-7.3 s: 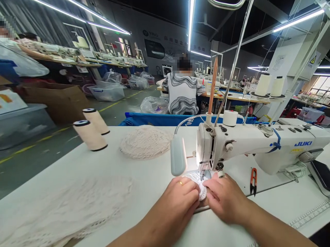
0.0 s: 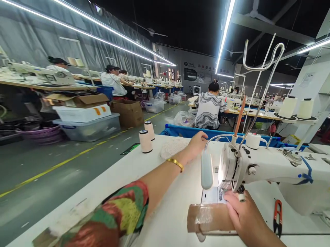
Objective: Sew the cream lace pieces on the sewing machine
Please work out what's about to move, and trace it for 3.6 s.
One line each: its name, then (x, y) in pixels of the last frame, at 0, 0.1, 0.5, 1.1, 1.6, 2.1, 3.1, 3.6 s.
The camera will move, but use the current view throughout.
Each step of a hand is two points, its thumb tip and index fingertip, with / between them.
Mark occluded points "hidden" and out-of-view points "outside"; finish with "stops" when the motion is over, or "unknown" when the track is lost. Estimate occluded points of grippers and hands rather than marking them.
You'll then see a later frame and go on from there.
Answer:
cream lace piece: (192, 155) (191, 148) (180, 151) stops
cream lace piece: (145, 193) (145, 193) (145, 193) (110, 226) (97, 235) outside (232, 244) (228, 243)
left hand: (210, 137)/(208, 138) (199, 129)/(197, 129) (187, 132)/(185, 130) (132, 221)/(138, 208) (132, 210)/(127, 216) (198, 213)/(196, 207) (225, 227)/(214, 224) (220, 214)/(211, 224)
right hand: (232, 202)/(225, 205) (233, 202)/(226, 208) (231, 201)/(221, 200) (230, 204)/(224, 201) (230, 203)/(224, 204) (230, 205)/(225, 207) (228, 229)/(223, 212) (221, 219)/(223, 219)

